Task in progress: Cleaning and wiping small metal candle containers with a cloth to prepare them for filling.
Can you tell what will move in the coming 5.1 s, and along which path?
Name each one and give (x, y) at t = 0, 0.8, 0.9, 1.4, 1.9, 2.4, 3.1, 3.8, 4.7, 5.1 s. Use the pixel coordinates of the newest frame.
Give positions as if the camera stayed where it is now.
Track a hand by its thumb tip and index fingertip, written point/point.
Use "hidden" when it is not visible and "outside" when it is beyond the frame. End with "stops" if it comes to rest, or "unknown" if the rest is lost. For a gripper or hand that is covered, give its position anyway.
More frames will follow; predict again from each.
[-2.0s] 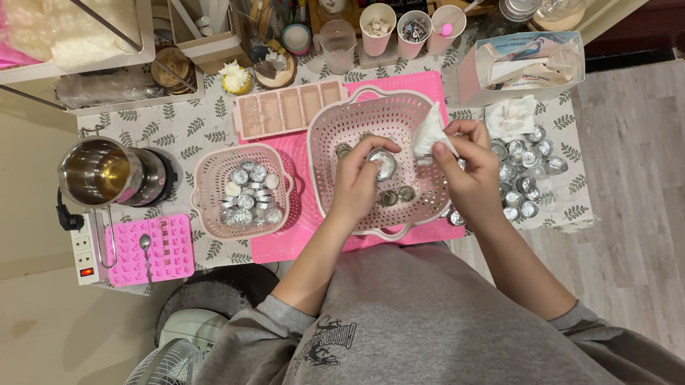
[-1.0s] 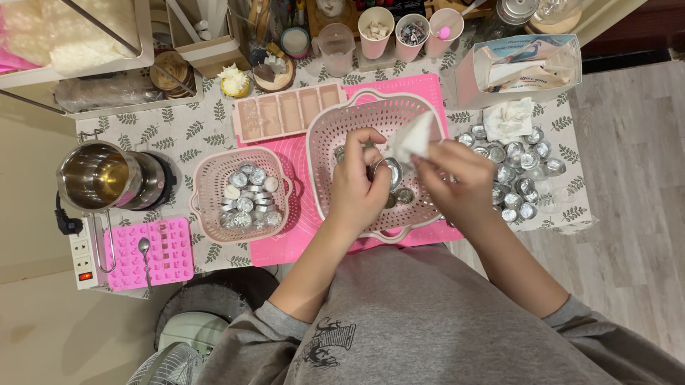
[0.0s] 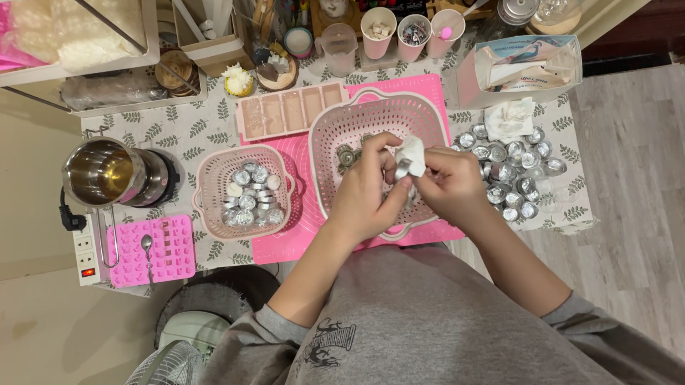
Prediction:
white wiping tissue: (412, 156) (417, 171) (413, 166) (402, 159) (396, 172) (397, 174) (402, 181) (387, 194) (404, 171) (402, 172)
left hand: (403, 179)/(393, 142) (417, 177)/(400, 157) (408, 158)/(401, 155) (396, 160)/(396, 149) (412, 196)/(406, 145) (408, 198)/(405, 153) (393, 181)/(390, 149) (388, 176)/(391, 160) (397, 164)/(396, 154) (398, 167)/(396, 156)
right hand: (412, 175)/(409, 165) (411, 172)/(410, 165) (410, 174)/(413, 172) (414, 168)/(411, 161) (414, 166)/(417, 179) (411, 162)/(418, 167) (410, 159)/(419, 153) (401, 163)/(406, 160) (412, 164)/(412, 146) (412, 164)/(409, 146)

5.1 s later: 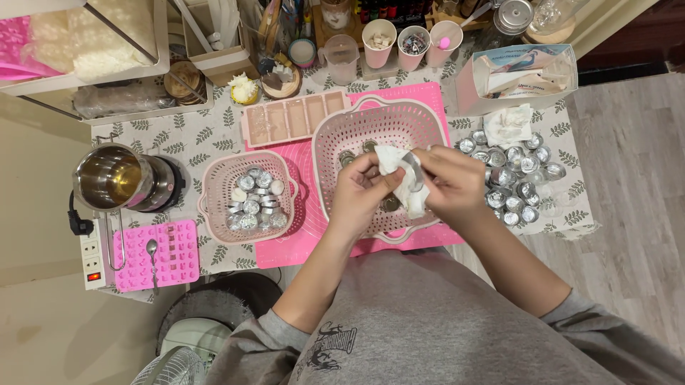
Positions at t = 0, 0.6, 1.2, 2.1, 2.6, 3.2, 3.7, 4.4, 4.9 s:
white wiping tissue: (404, 178) (401, 173) (393, 171) (386, 164) (385, 170) (384, 176) (402, 165) (421, 177) (376, 194)
small aluminium tealight cup: (412, 171) (408, 155) (394, 162) (382, 162) (393, 174) (422, 158) (442, 149) (422, 143) (425, 139)
left hand: (400, 173)/(397, 162) (385, 176)/(386, 155) (383, 168)/(382, 157) (374, 161)/(376, 168) (382, 173)/(376, 173) (375, 174)/(374, 162) (389, 168)/(381, 152) (415, 181)/(420, 144) (382, 174)/(369, 171)
right hand: (413, 170)/(410, 152) (417, 160)/(425, 158) (403, 167)/(410, 160) (413, 171)/(418, 160) (403, 170)/(415, 168) (437, 158)/(449, 161) (456, 148)/(469, 158) (435, 143)/(442, 145) (437, 136)/(442, 137)

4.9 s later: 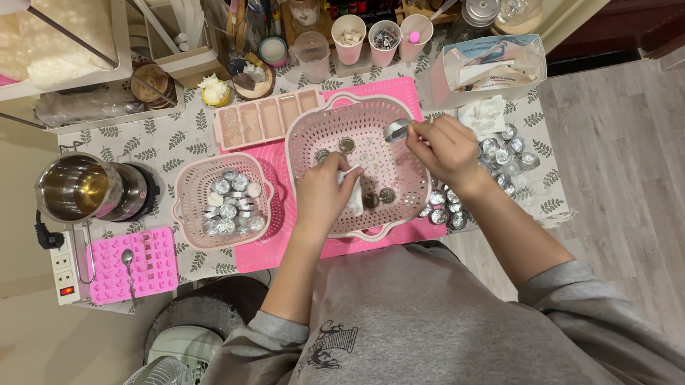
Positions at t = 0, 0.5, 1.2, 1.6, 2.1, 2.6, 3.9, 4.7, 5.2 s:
white wiping tissue: (353, 189) (370, 168) (404, 164) (399, 154) (387, 181) (362, 180) (363, 174) (312, 193) (309, 191)
small aluminium tealight cup: (397, 130) (404, 130) (408, 141) (393, 155) (431, 148) (494, 165) hidden hidden hidden
left hand: (358, 168)/(345, 166) (362, 170)/(356, 152) (380, 160)/(394, 154) (388, 159)/(392, 156) (384, 171)/(381, 168) (352, 166)/(357, 162) (357, 174)/(341, 144) (304, 193)/(311, 183) (299, 190)/(309, 180)
right hand: (409, 127)/(413, 127) (417, 133)/(419, 134) (417, 149)/(422, 156) (405, 160)/(413, 166) (437, 155)/(442, 158) (500, 171)/(506, 182) (387, 171)/(378, 169) (308, 192)/(304, 186) (311, 207)/(308, 192)

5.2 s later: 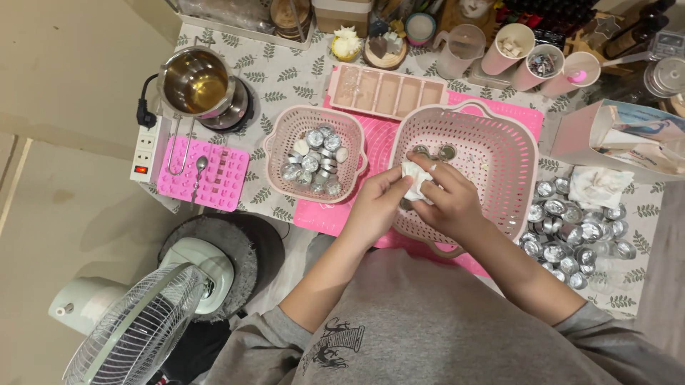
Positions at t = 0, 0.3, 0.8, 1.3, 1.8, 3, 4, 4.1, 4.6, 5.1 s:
white wiping tissue: (416, 182) (440, 197) (439, 214) (433, 209) (428, 212) (424, 185) (500, 200) (505, 203) (480, 208) (470, 199)
small aluminium tealight cup: hidden hidden hidden hidden hidden hidden (450, 191) (463, 193) (465, 207) (461, 200)
left hand: (408, 176)/(420, 171) (424, 177)/(420, 164) (443, 204)/(461, 173) (438, 194)/(441, 175) (436, 191)/(439, 173) (310, 180)/(305, 159) (455, 214)/(465, 194) (467, 219)/(481, 191) (473, 229)/(476, 209) (463, 209)/(468, 193)
right hand: (409, 197)/(417, 182) (443, 206)/(434, 193) (439, 223)/(432, 213) (437, 221)/(437, 217) (434, 223)/(433, 217) (418, 187)/(409, 182) (495, 211)/(491, 194) (501, 213)/(497, 198) (494, 225)/(489, 213) (480, 220)/(481, 217)

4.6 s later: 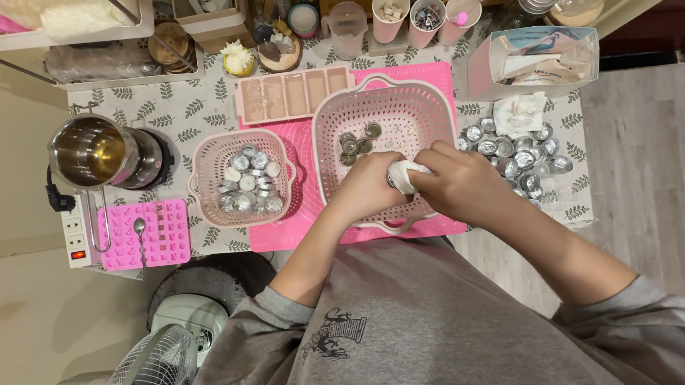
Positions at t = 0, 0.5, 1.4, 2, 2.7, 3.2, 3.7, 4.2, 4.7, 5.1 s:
white wiping tissue: (405, 175) (402, 167) (394, 171) (405, 165) (388, 163) (382, 166) (387, 165) (391, 154) (392, 159) (403, 154)
small aluminium tealight cup: (395, 178) (395, 169) (381, 162) (373, 157) (380, 168) hidden hidden hidden hidden (371, 155)
left hand: (409, 196)/(407, 175) (400, 178)/(398, 161) (379, 174)/(385, 156) (386, 173)/(382, 152) (388, 181)/(388, 166) (387, 176)/(380, 168) (391, 170)/(385, 158) (390, 163)/(388, 150) (390, 159)/(392, 145) (391, 161)/(381, 148)
right hand: (424, 186)/(413, 177) (418, 182)/(417, 180) (398, 172)/(401, 180) (419, 172)/(412, 163) (389, 179)/(382, 177) (395, 178)/(382, 171) (399, 177)/(386, 171) (403, 166)/(399, 162) (394, 164)/(396, 171) (407, 157)/(404, 163)

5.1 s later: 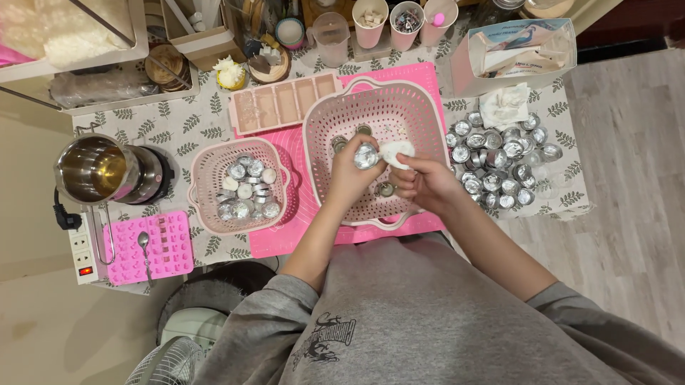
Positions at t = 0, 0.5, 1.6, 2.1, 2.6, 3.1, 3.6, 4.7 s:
white wiping tissue: (397, 153) (400, 161) (395, 155) (380, 164) (418, 135) (422, 136) (419, 138) (415, 137)
small aluminium tealight cup: (366, 156) (359, 157) (374, 157) (374, 154) (374, 151) (376, 158) (381, 161) (382, 155)
left hand: (386, 161)/(375, 149) (388, 160)/(372, 153) (393, 164)/(385, 144) (393, 156)/(385, 145) (399, 161)/(383, 139) (376, 154)/(385, 150) (378, 151)/(387, 150) (379, 147)/(383, 143)
right hand: (401, 156)/(398, 162) (410, 173)/(403, 167) (401, 169)/(391, 166) (396, 183)/(385, 179) (419, 151)/(405, 152) (424, 147)/(413, 137) (419, 152)/(412, 133) (415, 162)/(413, 133)

